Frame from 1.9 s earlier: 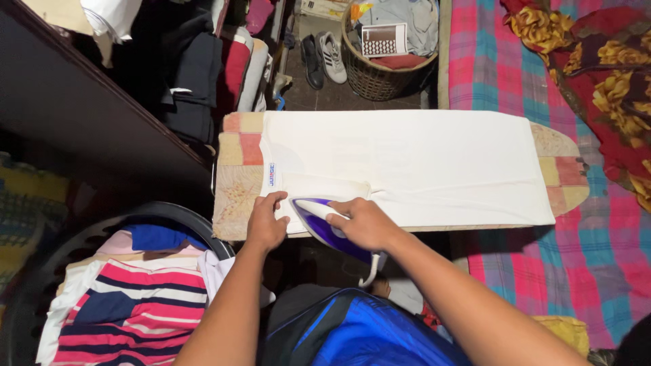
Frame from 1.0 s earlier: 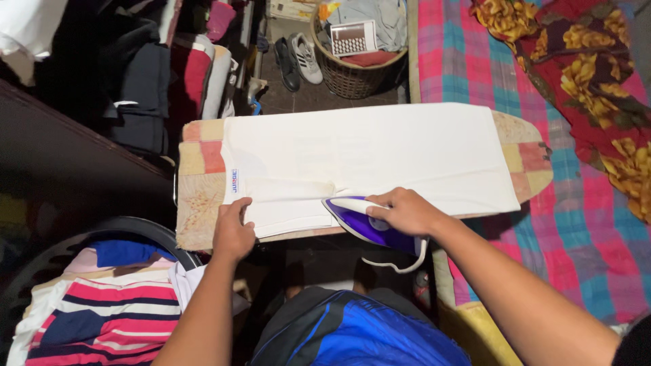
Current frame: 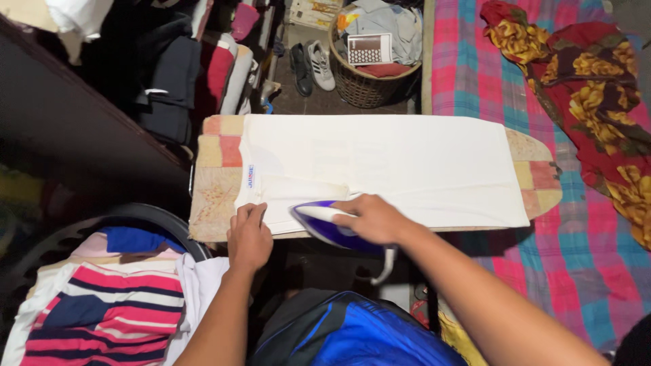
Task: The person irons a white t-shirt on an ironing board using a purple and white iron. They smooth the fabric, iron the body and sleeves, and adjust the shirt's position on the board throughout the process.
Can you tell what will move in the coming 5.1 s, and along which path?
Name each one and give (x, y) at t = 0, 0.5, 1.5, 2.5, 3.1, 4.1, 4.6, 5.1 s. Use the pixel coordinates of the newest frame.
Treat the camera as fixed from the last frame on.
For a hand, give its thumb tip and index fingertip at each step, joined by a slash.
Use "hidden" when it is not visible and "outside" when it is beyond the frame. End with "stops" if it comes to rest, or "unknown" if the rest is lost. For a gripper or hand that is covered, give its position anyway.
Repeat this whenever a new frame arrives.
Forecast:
purple and white iron: (337, 225) (301, 225) (301, 227) (299, 233) (309, 228) (326, 227) (348, 221) (370, 232)
right hand: (338, 219)/(335, 208) (298, 216)/(300, 208) (295, 219)/(295, 211) (296, 234)/(297, 222) (305, 221)/(307, 212) (323, 217)/(324, 207) (345, 216)/(340, 205) (365, 219)/(362, 210)

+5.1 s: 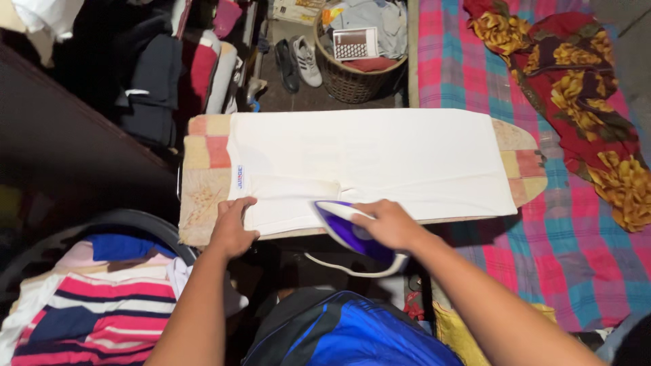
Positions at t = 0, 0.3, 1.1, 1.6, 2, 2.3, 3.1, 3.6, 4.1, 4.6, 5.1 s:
purple and white iron: (358, 229) (361, 223) (289, 225) (305, 232) (304, 233) (292, 231) (299, 233) (335, 228) (353, 231) (316, 212) (343, 228)
left hand: (256, 235)/(253, 201) (254, 233)/(253, 201) (254, 231)/(247, 196) (254, 230)/(254, 201) (256, 233)/(259, 200) (257, 235)/(256, 200) (254, 233)/(254, 200) (256, 232)/(255, 201) (251, 225)/(247, 201) (278, 243)/(267, 218) (247, 231)/(238, 210)
right hand: (352, 216)/(350, 208) (357, 217)/(353, 209) (283, 215)/(287, 211) (296, 219)/(298, 212) (297, 227)/(298, 218) (288, 231)/(291, 220) (295, 227)/(296, 217) (332, 218)/(330, 208) (347, 217)/(343, 208) (311, 204)/(307, 197) (334, 215)/(329, 210)

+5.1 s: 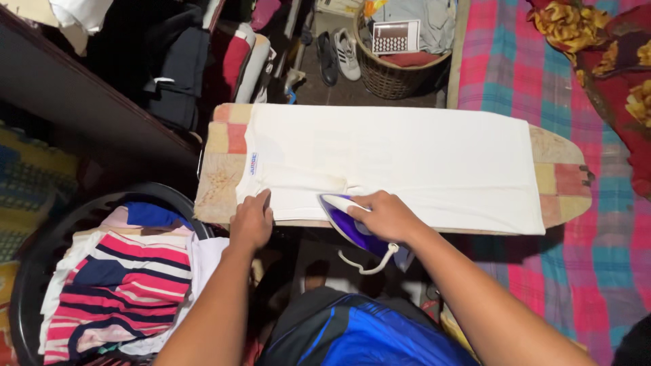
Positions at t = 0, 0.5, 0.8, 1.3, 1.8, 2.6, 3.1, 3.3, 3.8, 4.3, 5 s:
purple and white iron: (358, 223) (300, 214) (312, 222) (316, 228) (317, 225) (329, 226) (385, 215) (382, 208) (356, 213) (308, 214) (301, 219)
left hand: (272, 210)/(268, 189) (275, 207)/(271, 177) (278, 209)/(275, 177) (281, 213)/(281, 178) (281, 215)/(282, 178) (268, 216)/(268, 179) (299, 216)/(295, 196) (301, 217)/(293, 196) (280, 210)/(281, 198) (269, 207)/(267, 188) (270, 210)/(269, 185)
right hand: (350, 209)/(348, 203) (292, 201)/(301, 193) (307, 208)/(316, 199) (312, 215)/(318, 208) (311, 214)/(318, 206) (324, 218)/(329, 209) (381, 205)/(377, 198) (377, 202)/(373, 195) (352, 204)/(349, 197) (304, 206)/(310, 198) (292, 206)/(298, 203)

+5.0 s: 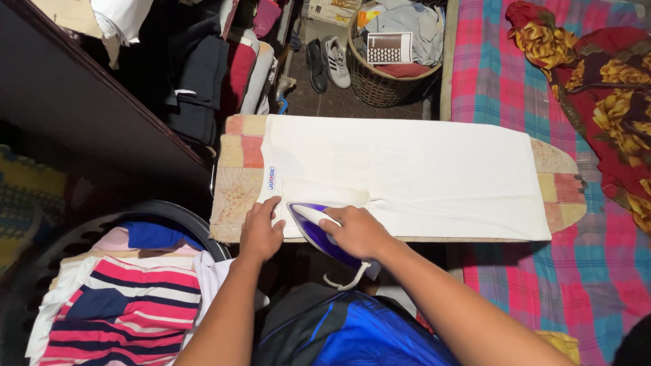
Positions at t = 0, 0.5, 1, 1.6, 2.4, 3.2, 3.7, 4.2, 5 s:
purple and white iron: (327, 233) (329, 234) (334, 235) (416, 223) (337, 171) (332, 174) (335, 175) (342, 174) (336, 175)
left hand: (282, 224)/(279, 199) (280, 225)/(279, 200) (278, 234)/(282, 206) (282, 224)/(283, 207) (305, 215)/(294, 201) (305, 215)/(298, 198) (305, 215)/(298, 197) (304, 217)/(298, 195) (301, 226)/(302, 196)
right hand: (320, 220)/(320, 216) (322, 227)/(320, 220) (327, 236)/(326, 223) (412, 221)/(404, 207) (336, 176)/(331, 166) (332, 180)/(326, 169) (331, 178)/(327, 168) (333, 166)/(331, 157) (333, 178)/(328, 167)

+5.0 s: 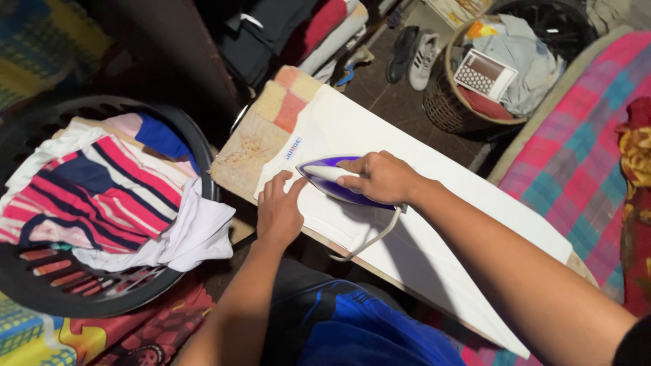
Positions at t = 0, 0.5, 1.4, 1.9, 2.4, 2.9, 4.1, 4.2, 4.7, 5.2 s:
purple and white iron: (345, 180) (403, 201) (411, 210) (354, 184) (346, 180) (362, 203) (357, 247) (339, 243) (313, 244) (306, 249)
left hand: (289, 207)/(305, 180) (291, 204)/(304, 180) (355, 218)/(342, 204) (312, 194)/(305, 182) (309, 196)/(299, 173) (301, 200)/(299, 180) (288, 240)/(296, 210) (282, 240)/(291, 210) (286, 213)/(285, 210) (296, 213)/(295, 210)
right hand: (340, 182)/(343, 168) (399, 214)/(393, 197) (407, 225)/(403, 204) (349, 186)/(353, 174) (339, 177)/(343, 164) (361, 197)/(361, 182) (355, 242)/(357, 226) (336, 236)/(340, 220) (317, 232)/(327, 221) (312, 238)/(327, 231)

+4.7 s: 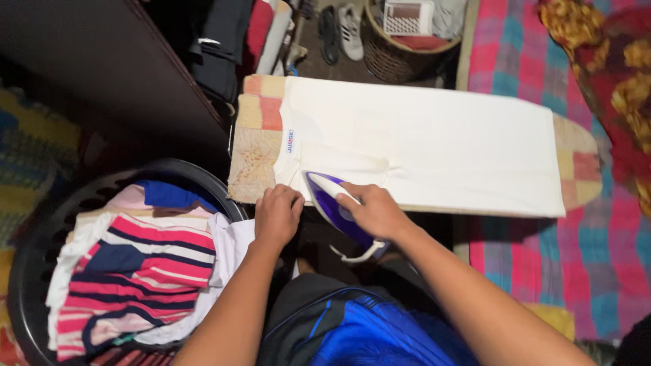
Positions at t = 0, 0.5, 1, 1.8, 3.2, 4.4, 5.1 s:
purple and white iron: (341, 208) (338, 215) (341, 215) (339, 214) (413, 222) (424, 232) (340, 179)
left hand: (301, 201)/(299, 199) (309, 197)/(307, 196) (307, 197)/(304, 195) (309, 193)/(304, 180) (314, 200)/(322, 166) (324, 192)/(325, 171) (337, 186)/(340, 189)
right hand: (339, 195)/(341, 185) (339, 202)/(346, 193) (339, 201)/(349, 191) (340, 199)/(347, 189) (422, 205)/(422, 198) (433, 223)/(427, 209) (335, 209)/(336, 176)

